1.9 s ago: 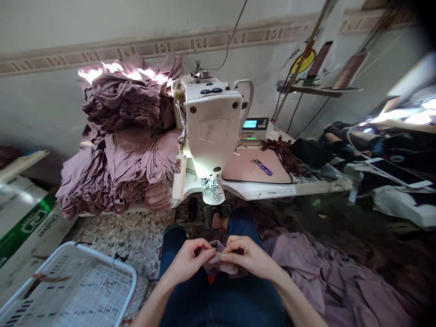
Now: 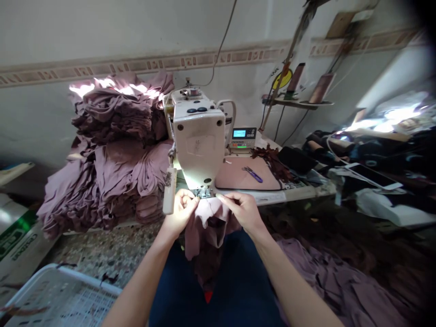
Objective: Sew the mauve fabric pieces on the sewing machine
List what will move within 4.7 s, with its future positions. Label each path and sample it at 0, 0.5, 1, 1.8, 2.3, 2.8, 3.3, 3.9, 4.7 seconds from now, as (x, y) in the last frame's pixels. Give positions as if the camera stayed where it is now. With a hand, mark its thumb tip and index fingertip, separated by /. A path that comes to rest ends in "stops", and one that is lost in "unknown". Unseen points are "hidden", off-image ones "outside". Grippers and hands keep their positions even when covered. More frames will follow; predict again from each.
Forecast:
mauve fabric piece: (208, 233) (205, 232) (197, 237) (214, 279) (211, 258) (210, 261) (209, 240) (212, 227) (219, 237)
left hand: (200, 198)/(192, 200) (186, 206)/(181, 209) (185, 217)/(186, 223) (210, 260)/(205, 268) (199, 236)/(204, 241) (199, 237)/(204, 234) (199, 213)/(196, 223) (201, 196)/(193, 199) (155, 216)/(157, 217)
right hand: (219, 196)/(220, 204) (227, 208)/(226, 211) (207, 224)/(207, 233) (218, 259)/(221, 263) (220, 234)/(223, 244) (221, 234)/(223, 244) (223, 208)/(223, 216) (224, 194)/(224, 200) (246, 225)/(244, 239)

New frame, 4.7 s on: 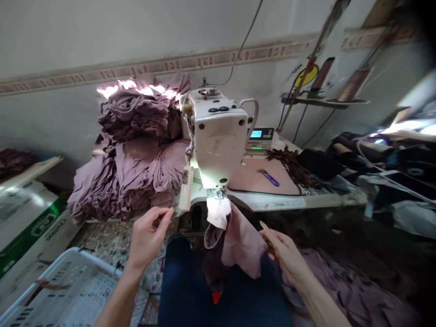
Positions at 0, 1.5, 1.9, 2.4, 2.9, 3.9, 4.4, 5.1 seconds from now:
mauve fabric piece: hidden (138, 196) (148, 226) (217, 270) (231, 267) (220, 253) (220, 245) (223, 233)
left hand: (170, 212)/(171, 213) (149, 226)/(144, 221) (173, 253)/(174, 248) (216, 255)/(217, 252) (221, 248)/(214, 255) (212, 234)/(217, 239) (211, 219)/(211, 233) (213, 200)/(205, 201)

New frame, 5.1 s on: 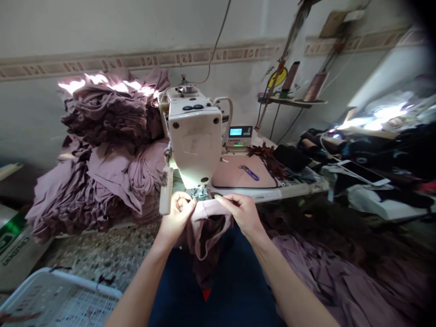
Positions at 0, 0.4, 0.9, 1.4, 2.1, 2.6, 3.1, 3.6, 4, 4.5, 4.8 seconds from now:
mauve fabric piece: (207, 232) (207, 229) (193, 229) (210, 260) (211, 262) (204, 240) (208, 229) (214, 233) (211, 229) (271, 265) (276, 266)
mauve fabric piece: (112, 171) (112, 171) (112, 171) (112, 171) (112, 171) (112, 171) (112, 171) (112, 171) (111, 180) (187, 273) (199, 257)
left hand: (197, 200)/(189, 202) (194, 197)/(189, 200) (182, 205)/(177, 214) (194, 241)/(191, 247) (203, 243)/(207, 237) (197, 216)/(197, 224) (198, 196)/(190, 199) (163, 211)/(161, 211) (136, 206)/(135, 205) (186, 235)/(186, 231) (196, 241)/(201, 237)
right hand: (217, 198)/(218, 206) (220, 198)/(221, 206) (206, 227)/(202, 235) (206, 256)/(214, 266) (215, 240)/(220, 249) (211, 212)/(216, 220) (216, 194)/(218, 203) (233, 221)/(237, 234) (232, 230)/(235, 241) (262, 229)/(268, 234) (192, 272)/(195, 267)

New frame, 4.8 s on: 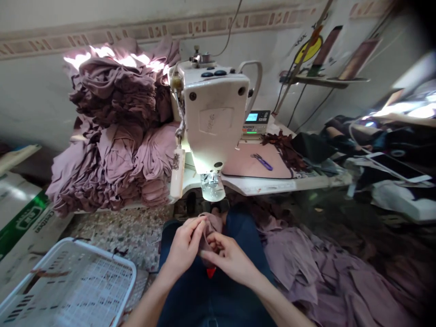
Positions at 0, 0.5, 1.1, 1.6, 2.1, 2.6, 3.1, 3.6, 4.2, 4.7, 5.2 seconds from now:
mauve fabric piece: (208, 241) (221, 249) (218, 235) (217, 232) (218, 232) (215, 233) (218, 224) (218, 220) (201, 216) (223, 257) (222, 266)
left hand: (205, 226)/(209, 222) (212, 228)/(209, 228) (204, 217)/(209, 212) (205, 203)/(207, 213) (206, 203)/(206, 210) (203, 204)/(206, 215) (207, 187)/(198, 189) (204, 183)/(198, 186) (192, 192)/(188, 198) (215, 229)/(214, 233) (221, 249)/(218, 257)
right hand: (200, 254)/(203, 249) (222, 224)/(225, 235) (227, 212)/(230, 225) (231, 201)/(231, 212) (232, 202)/(234, 215) (231, 202)/(233, 214) (230, 187)/(231, 197) (233, 188)/(233, 196) (209, 210)/(202, 216) (224, 252)/(228, 265) (225, 246)/(227, 258)

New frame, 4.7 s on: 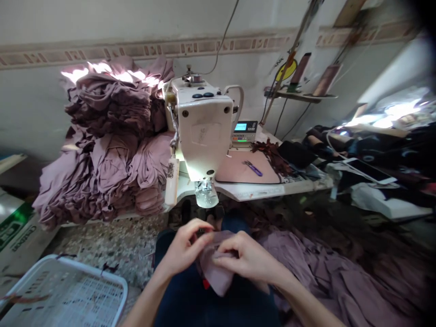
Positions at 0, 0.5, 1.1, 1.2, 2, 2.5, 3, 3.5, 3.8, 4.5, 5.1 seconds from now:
mauve fabric piece: (217, 262) (216, 271) (209, 249) (208, 247) (214, 226) (210, 222) (221, 226) (284, 260) (278, 254) hidden hidden
mauve fabric piece: hidden hidden hidden hidden hidden hidden (113, 161) (109, 167) (118, 189) (209, 251) (208, 251)
left hand: (209, 235)/(209, 240) (215, 255)/(213, 264) (200, 230)/(206, 227) (200, 225)/(206, 227) (201, 195)/(192, 200) (192, 195)/(190, 202) (103, 182)/(95, 182) (99, 180)/(94, 184) (144, 206)/(136, 206) (203, 245)/(198, 252) (202, 230)/(206, 233)
right hand: (218, 258)/(223, 270) (220, 252)/(222, 263) (223, 226)/(224, 236) (223, 222)/(223, 232) (225, 194)/(226, 203) (230, 206)/(233, 217) (241, 218)/(247, 234) (284, 214)/(289, 217) (214, 252)/(214, 253) (212, 244)/(211, 239) (216, 230)/(221, 241)

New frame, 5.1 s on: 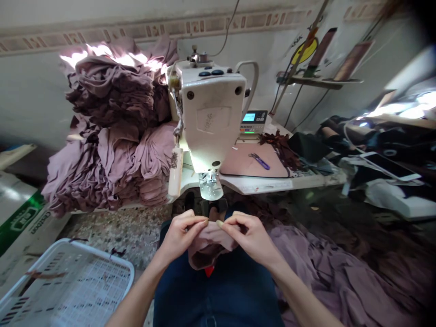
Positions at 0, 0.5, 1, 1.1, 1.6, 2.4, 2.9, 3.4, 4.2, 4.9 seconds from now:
mauve fabric piece: (211, 243) (212, 228) (214, 217) (215, 216) (212, 218) (216, 232) (211, 257) (212, 230) (214, 214) (228, 219)
left hand: (205, 222)/(209, 225) (201, 200)/(203, 209) (203, 183)/(197, 185) (205, 181)/(198, 183) (195, 190)/(192, 192) (203, 222)/(200, 229) (211, 240)/(208, 246) (202, 209)/(207, 216) (206, 181)/(197, 183) (114, 183)/(112, 185)
right hand: (220, 223)/(225, 233) (223, 197)/(226, 208) (226, 183)/(228, 193) (227, 181)/(228, 190) (232, 196)/(230, 199) (224, 224)/(226, 232) (218, 242)/(223, 248) (219, 206)/(221, 216) (224, 179)/(226, 189) (251, 209)/(249, 221)

